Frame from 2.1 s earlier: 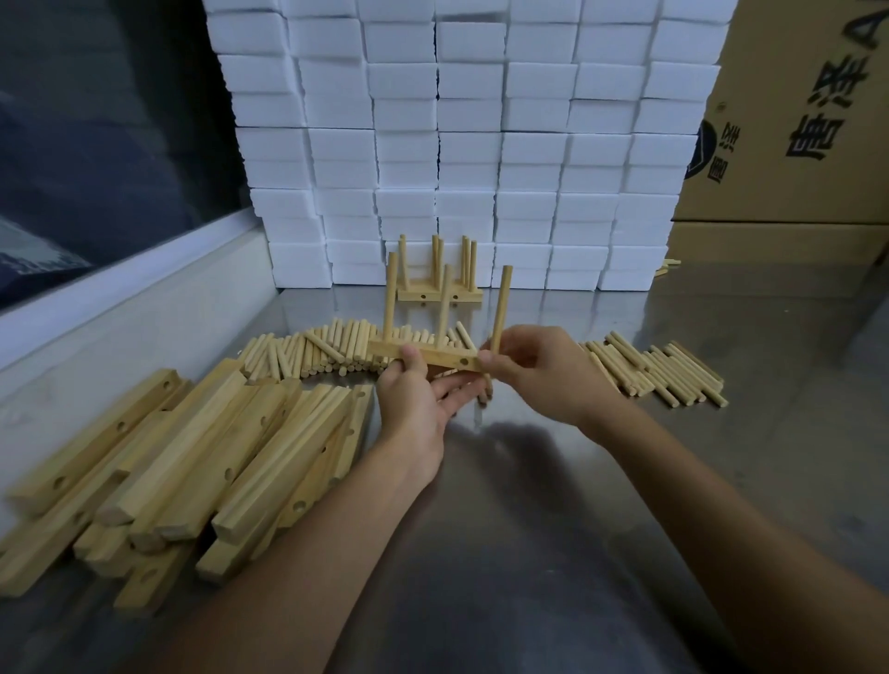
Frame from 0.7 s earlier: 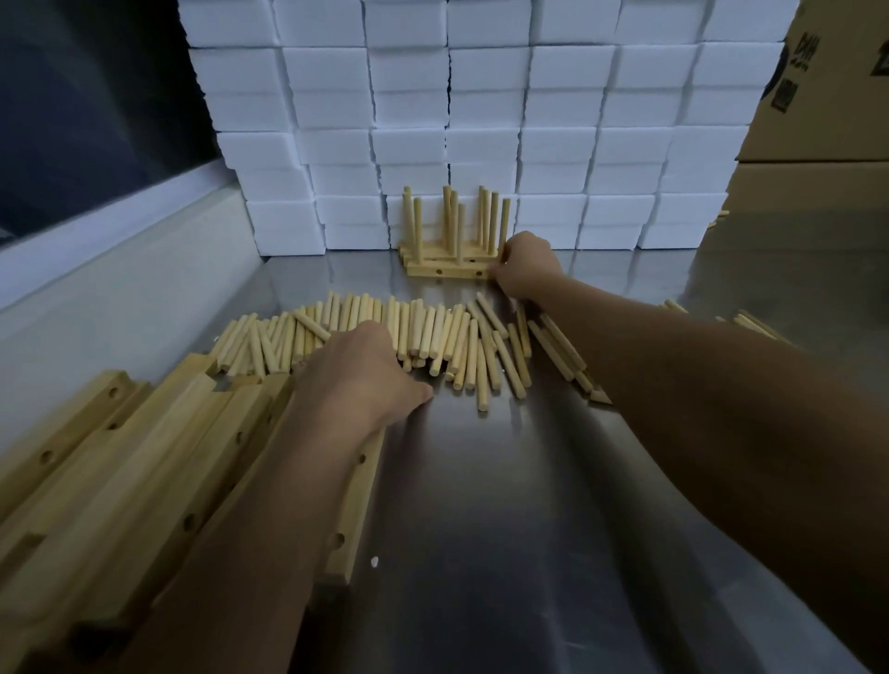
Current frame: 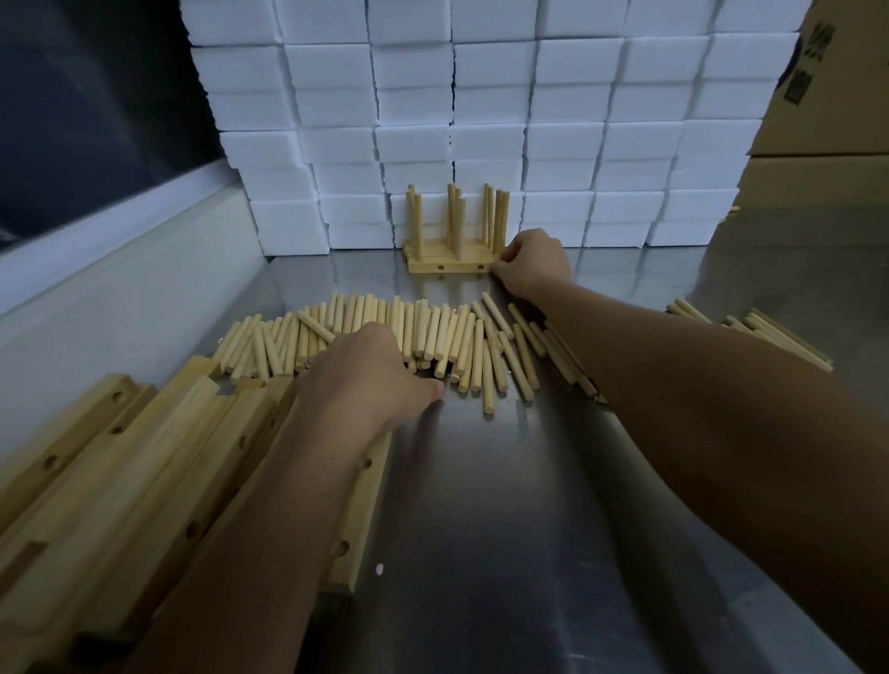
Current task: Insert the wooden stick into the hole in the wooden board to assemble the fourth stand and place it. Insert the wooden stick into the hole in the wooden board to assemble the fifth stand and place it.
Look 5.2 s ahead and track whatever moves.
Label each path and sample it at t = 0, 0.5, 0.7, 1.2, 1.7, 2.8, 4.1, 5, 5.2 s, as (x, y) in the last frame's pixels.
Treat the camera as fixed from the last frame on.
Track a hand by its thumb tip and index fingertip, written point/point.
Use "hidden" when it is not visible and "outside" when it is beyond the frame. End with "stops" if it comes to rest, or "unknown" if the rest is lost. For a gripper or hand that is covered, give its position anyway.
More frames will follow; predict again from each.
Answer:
wooden board with holes: hidden hidden hidden (352, 483) (438, 544) (441, 368) (438, 392) stops
round wooden stick: (603, 399) (603, 399) (603, 399) (603, 399) (603, 399) (603, 399) (603, 399) (674, 423) (666, 419)
left hand: (445, 377)/(404, 378) (443, 370)/(403, 377) (429, 344)/(402, 358) (419, 300)/(395, 308) (519, 504)/(461, 452) (465, 290)/(468, 291) (434, 324)/(455, 335) (435, 333)/(454, 347) (434, 334)/(455, 348)
right hand: (500, 263)/(506, 256) (499, 260)/(509, 238) (497, 237)/(501, 232) (557, 291)/(550, 292) (573, 320)/(571, 320) (556, 325)/(557, 327) (531, 355)/(540, 353) (613, 414)/(624, 406) (606, 401)/(613, 400)

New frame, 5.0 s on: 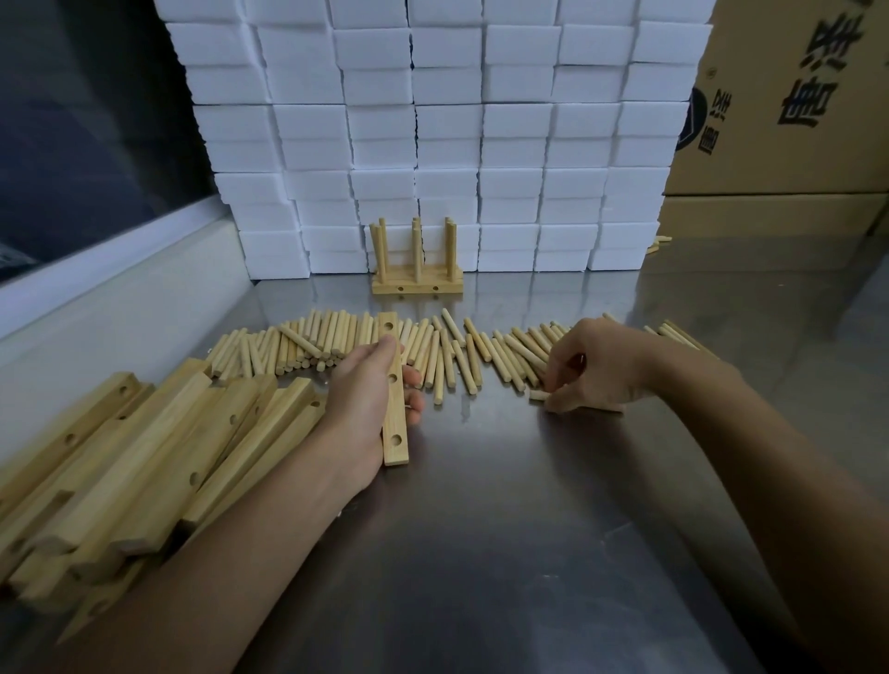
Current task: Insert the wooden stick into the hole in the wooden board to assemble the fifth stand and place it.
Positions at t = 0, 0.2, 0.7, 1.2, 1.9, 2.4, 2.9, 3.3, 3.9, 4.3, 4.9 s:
wooden board with holes: (393, 388) (392, 388) (402, 384) (409, 383) (420, 384) (429, 370) (436, 370) (440, 360) (434, 363) (443, 399) (410, 388)
round wooden stick: (575, 402) (570, 399) (469, 347) (479, 335) (475, 349) (472, 338) (488, 342) (474, 339) (494, 342) (485, 303) (397, 297)
left hand: (392, 337)/(408, 348) (391, 337)/(409, 350) (415, 340)/(421, 342) (429, 343)/(433, 332) (449, 346)/(447, 319) (449, 363)/(452, 317) (449, 370)/(453, 314) (444, 367)/(475, 363) (447, 359)/(480, 353) (453, 349)/(478, 380) (403, 348)/(433, 355)
right hand: (539, 402)/(548, 395) (534, 392)/(539, 391) (469, 351)/(456, 336) (468, 332)/(476, 347) (461, 338)/(457, 327) (476, 338)/(474, 340) (482, 339)/(466, 374) (479, 342)/(483, 375) (469, 337)/(471, 344) (470, 317)/(477, 309) (481, 361)/(480, 354)

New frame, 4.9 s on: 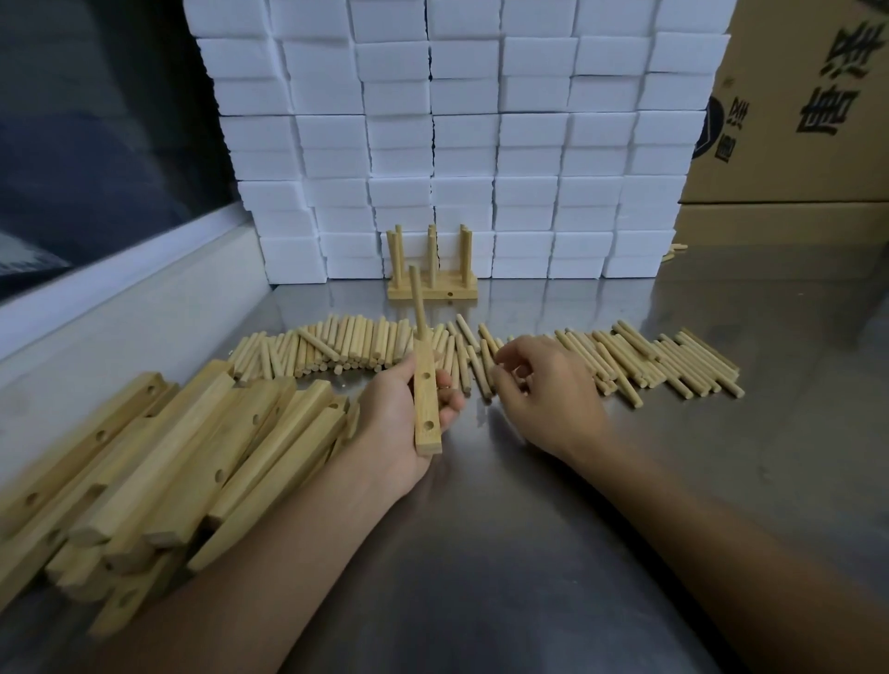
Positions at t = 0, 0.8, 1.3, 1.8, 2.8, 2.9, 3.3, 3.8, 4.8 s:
wooden board with holes: (426, 392) (430, 399) (430, 402) (431, 402) (432, 406) stops
round wooden stick: (418, 302) (427, 304) (428, 305) (429, 305) (437, 308) (434, 307) (437, 295) stops
round wooden stick: hidden (489, 368) (504, 353) (522, 336) (464, 337) (449, 331) (434, 344) stops
right hand: (497, 367)/(496, 359) (509, 394)/(507, 381) (486, 345)/(518, 387) (516, 342)/(510, 347) (458, 341)/(466, 314) (445, 342)/(442, 306) (425, 353)/(424, 346) (426, 350)/(431, 353) (422, 352)/(424, 363)

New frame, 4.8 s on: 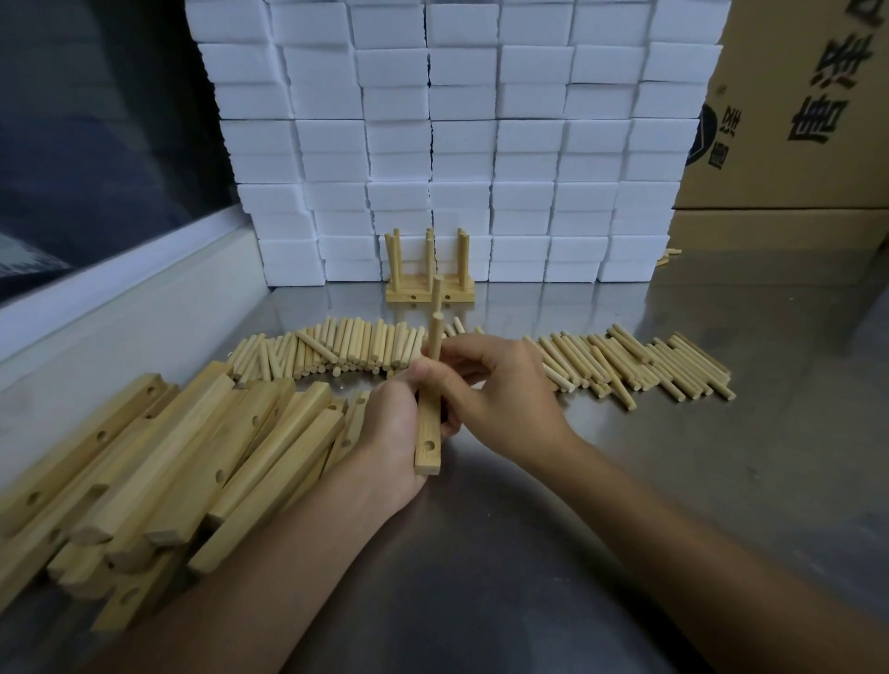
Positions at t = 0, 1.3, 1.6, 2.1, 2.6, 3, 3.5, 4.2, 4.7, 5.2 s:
wooden board with holes: (428, 411) (429, 407) (431, 400) (431, 399) (422, 390) stops
round wooden stick: (436, 300) (435, 303) (420, 300) (423, 310) (404, 307) (395, 307) (400, 309) (408, 308) (397, 308) (405, 308)
round wooden stick: (433, 349) (436, 350) (427, 347) (434, 347) (424, 339) (413, 340) stops
round wooden stick: hidden (528, 346) (540, 357) (531, 340) (518, 342) (463, 378) (442, 383) (432, 395) (435, 388) (430, 396)
left hand: (426, 363)/(458, 363) (423, 371)/(455, 371) (421, 369)/(450, 374) (414, 372)/(442, 372) (400, 362)/(436, 370) (399, 364)/(438, 366) (397, 366)/(425, 363) (411, 367)/(434, 363) (398, 363)/(427, 366) (413, 362)/(439, 367)
right hand: (419, 355)/(421, 366) (540, 372)/(530, 337) (512, 343)/(521, 355) (524, 344)/(515, 330) (502, 347)/(492, 349) (444, 377)/(444, 382) (429, 400)/(424, 400) (423, 408)/(422, 419) (414, 400)/(429, 420) (422, 408)/(425, 417)

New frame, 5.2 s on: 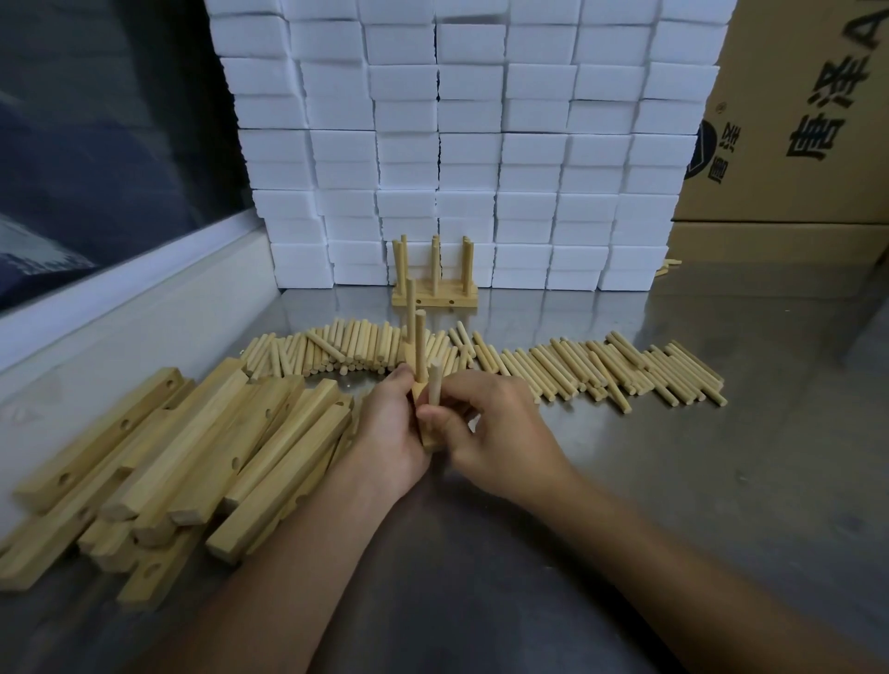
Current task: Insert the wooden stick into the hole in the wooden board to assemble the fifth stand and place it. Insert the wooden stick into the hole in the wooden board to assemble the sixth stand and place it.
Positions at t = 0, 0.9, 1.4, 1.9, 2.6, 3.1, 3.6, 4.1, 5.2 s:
wooden board with holes: (420, 391) (441, 374) (442, 368) (447, 323) (438, 310) stops
round wooden stick: (411, 311) (401, 321) (398, 319) (405, 281) (407, 278) (400, 273) stops
round wooden stick: (421, 346) (456, 329) (452, 320) (454, 281) (442, 279) (434, 274) stops
round wooden stick: (433, 393) (513, 343) (511, 330) (504, 283) (479, 281) (468, 275) stops
wooden board with holes: (281, 479) (281, 479) (281, 479) (281, 479) (281, 479) (281, 479) (281, 479) (281, 479) (353, 469)
left hand: (417, 362)/(442, 367) (439, 368)/(439, 356) (439, 360)/(440, 357) (439, 393)/(436, 400) (450, 395)/(443, 393) (448, 392)/(439, 388) (447, 392)/(438, 390) (447, 393)/(439, 396) (407, 403)/(397, 384)
right hand: (426, 405)/(428, 414) (504, 351)/(496, 350) (488, 366)/(483, 366) (492, 315)/(486, 317) (471, 305)/(478, 305) (475, 303)/(478, 300) (468, 298)/(475, 292) (481, 323)/(478, 327) (489, 338)/(487, 341)

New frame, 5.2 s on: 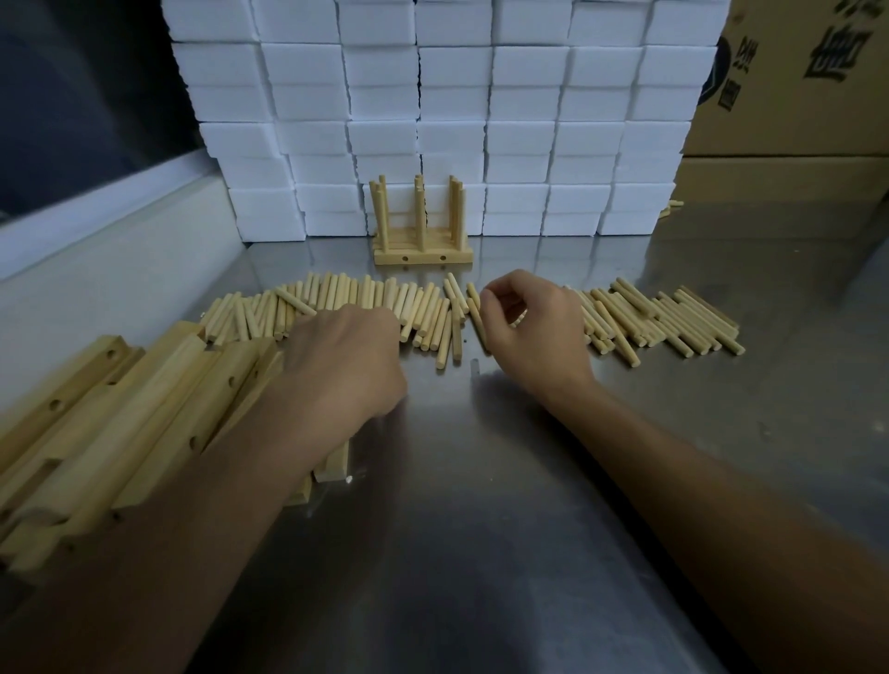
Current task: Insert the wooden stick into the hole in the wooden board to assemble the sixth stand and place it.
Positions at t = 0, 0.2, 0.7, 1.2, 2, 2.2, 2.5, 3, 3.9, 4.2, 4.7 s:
wooden board with holes: (338, 442) (357, 423) (364, 413) (374, 408) (379, 339) (389, 352) stops
round wooden stick: hidden hidden hidden hidden (457, 339) (457, 339) (458, 329) (478, 313) (478, 286) (489, 289) (479, 291)
left hand: (395, 366)/(383, 345) (409, 354)/(413, 334) (409, 363)/(400, 325) (423, 357)/(390, 364) (385, 285)/(408, 299) (401, 306)/(422, 314) (408, 307)/(429, 318) (410, 308)/(431, 319) (416, 300)/(435, 309) (413, 303)/(432, 312) (413, 306)/(432, 316)
right hand: (487, 289)/(483, 293) (486, 291)/(483, 293) (486, 292)/(481, 292) (485, 292)/(482, 293) (492, 289)/(486, 290) (485, 293)/(482, 292) (451, 323)/(455, 325) (488, 328)/(470, 283) (479, 283)/(478, 283) (475, 281)/(488, 291) (469, 291)/(456, 258)

